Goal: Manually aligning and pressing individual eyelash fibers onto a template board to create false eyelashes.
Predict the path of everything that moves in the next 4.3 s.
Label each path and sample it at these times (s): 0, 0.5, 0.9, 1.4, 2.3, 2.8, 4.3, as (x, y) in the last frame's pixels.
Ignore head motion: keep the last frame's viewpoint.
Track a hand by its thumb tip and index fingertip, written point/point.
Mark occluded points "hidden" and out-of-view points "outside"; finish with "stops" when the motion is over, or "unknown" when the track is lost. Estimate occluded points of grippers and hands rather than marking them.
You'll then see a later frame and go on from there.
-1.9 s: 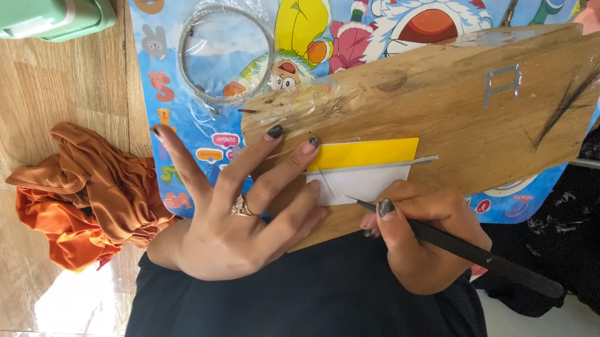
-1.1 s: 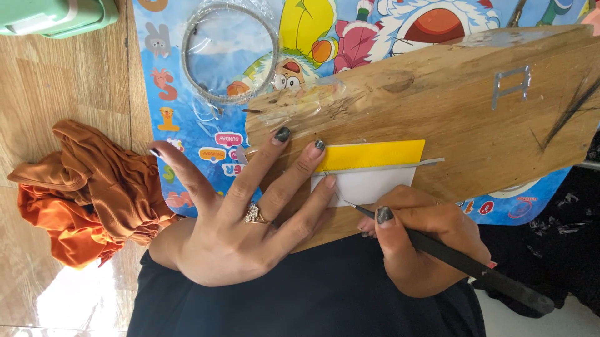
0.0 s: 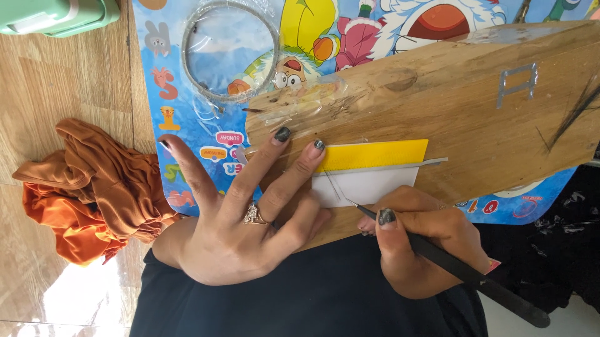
black tweezers: (452, 265) (447, 266) (446, 267) (444, 267) (442, 268) (456, 287) outside
left hand: (332, 201)/(312, 186) (328, 192)/(333, 173) (326, 191)/(332, 175) (326, 190)/(332, 172) (328, 189)/(330, 171) (325, 189)/(328, 169) (321, 206)/(299, 155)
right hand: (376, 218)/(369, 233) (372, 220)/(362, 234) (368, 222)/(362, 235) (365, 218)/(360, 233) (363, 220)/(357, 231) (398, 267)/(396, 255) (599, 187)/outside

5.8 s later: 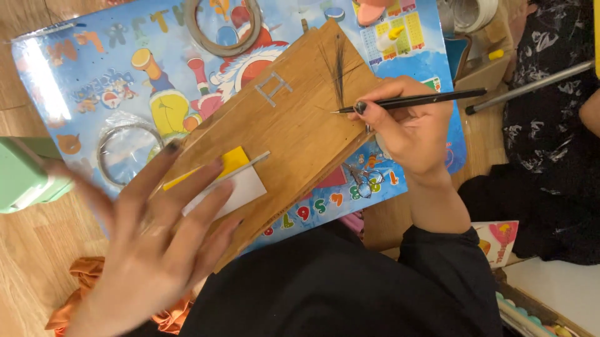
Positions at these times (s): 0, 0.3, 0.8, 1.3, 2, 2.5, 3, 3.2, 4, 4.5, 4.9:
black tweezers: (411, 101) (406, 125) (454, 122) (450, 114) (440, 124) (422, 158) (422, 168) (424, 168) (425, 171) (427, 170) (491, 165)
left hand: (241, 215)/(230, 179) (315, 178)/(343, 86) (315, 137)/(342, 81) (338, 117)/(350, 93) (331, 94)/(335, 88) (340, 101)/(342, 103) (343, 104)/(337, 113) (342, 103)/(338, 114) (336, 116)/(337, 107) (330, 106)/(335, 92) (315, 95)/(312, 86)
right hand: (362, 109)/(367, 103) (359, 124)/(365, 119) (413, 119)/(421, 120) (397, 106)/(407, 107) (384, 121)/(397, 106) (362, 139)/(390, 132) (367, 140)/(390, 138) (369, 141)/(391, 137) (370, 142)/(390, 141) (373, 140)/(391, 141) (438, 138)/(431, 133)

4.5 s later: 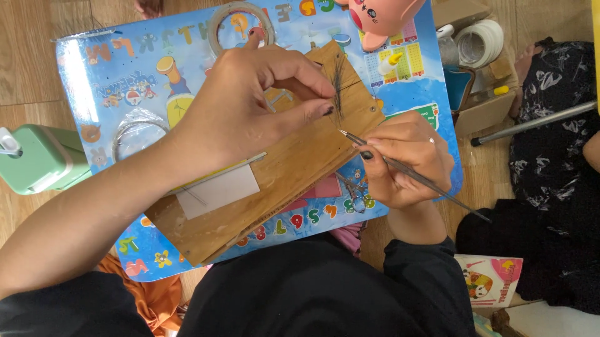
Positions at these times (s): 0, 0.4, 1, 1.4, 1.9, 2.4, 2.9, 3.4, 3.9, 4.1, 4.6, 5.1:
black tweezers: (414, 175) (478, 174) (477, 177) (470, 175) (454, 135) (358, 90) (353, 91) (362, 108) (362, 129) (379, 124) (379, 142) (365, 143)
left hand: (322, 108)/(326, 96) (314, 103)/(312, 95) (325, 96)/(323, 103) (346, 93)/(323, 105) (291, 86)/(280, 54) (142, 203)/(129, 181) (130, 175)/(132, 167) (135, 165)/(137, 167) stops
right hand: (365, 145)/(380, 146) (427, 146)/(422, 142) (427, 145)/(419, 144) (421, 143)/(410, 145) (403, 115)/(414, 116) (310, 97)/(316, 101) (312, 103)/(316, 105) (316, 114)/(321, 110) (324, 118)/(329, 115) (343, 117)/(349, 115) (338, 139)/(350, 137) (317, 128)/(324, 129)

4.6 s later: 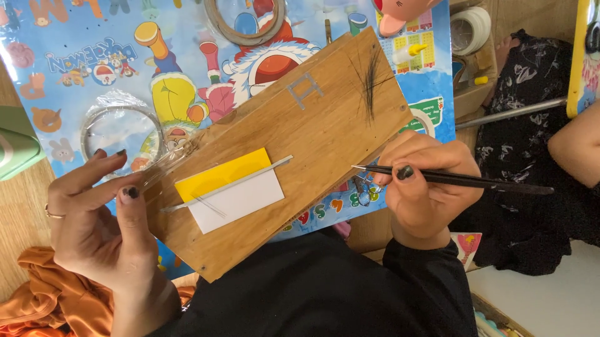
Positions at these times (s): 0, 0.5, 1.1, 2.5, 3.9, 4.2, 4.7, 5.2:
black tweezers: (452, 179) (413, 164) (450, 148) (456, 173) (431, 163) (439, 158) (436, 153) (438, 152)
right hand: (399, 167)/(412, 166) (355, 140)/(365, 143) (408, 126)/(417, 124) (380, 160)/(392, 158) (378, 154)/(389, 150) (377, 166)/(386, 152) (377, 168)/(382, 153) (377, 173)/(382, 155)

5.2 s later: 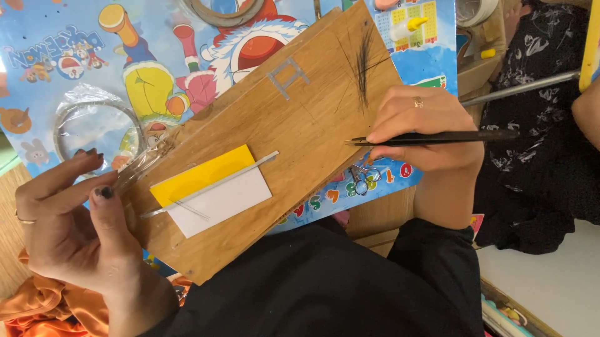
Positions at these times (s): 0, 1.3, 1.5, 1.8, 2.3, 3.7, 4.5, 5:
black tweezers: (435, 138) (433, 108) (437, 117) (439, 123) (447, 126) (415, 134) (392, 176) (414, 120)
left hand: (101, 183)/(110, 183) (99, 181)/(108, 181) (100, 182)/(110, 181) (98, 183)/(109, 184) (103, 183)/(110, 183) (101, 192)/(109, 192) (102, 193)/(108, 193) (98, 195)/(102, 195)
right hand: (369, 163)/(373, 143) (375, 142)/(376, 131) (384, 139)/(386, 131) (373, 156)/(376, 140) (375, 152)/(381, 137) (364, 123)/(371, 124) (344, 145)/(352, 145) (352, 98)/(365, 101)

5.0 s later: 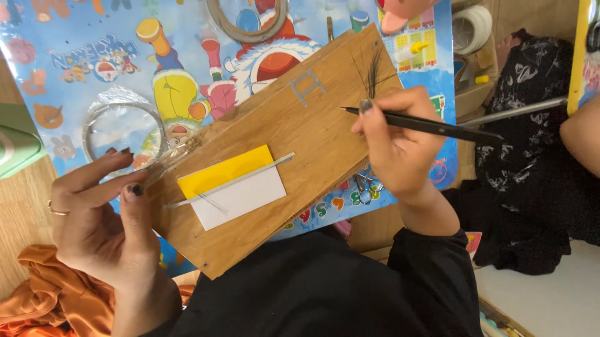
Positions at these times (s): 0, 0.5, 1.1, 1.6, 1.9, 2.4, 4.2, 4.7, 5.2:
black tweezers: (422, 124) (418, 127) (453, 147) (432, 112) (422, 120) (411, 131) (430, 194) (404, 216) (389, 221)
wooden template board: (280, 151) (280, 151) (280, 151) (280, 151) (280, 151) (280, 151) (280, 151) (293, 163) (278, 165)
left hand: (136, 181)/(139, 181) (141, 189)/(141, 184) (153, 198)/(142, 194) (186, 204)/(160, 187) (181, 200)/(158, 188) (174, 196)/(155, 189) outside (248, 244)/(190, 208) (247, 288)/(107, 285)
right hand: (367, 105)/(379, 107) (361, 116)/(371, 119) (391, 126)/(404, 132) (369, 105)/(379, 110) (363, 117)/(371, 110) (361, 119)/(373, 116) (387, 168)/(394, 172) (367, 195)/(377, 191) (336, 200)/(340, 200)

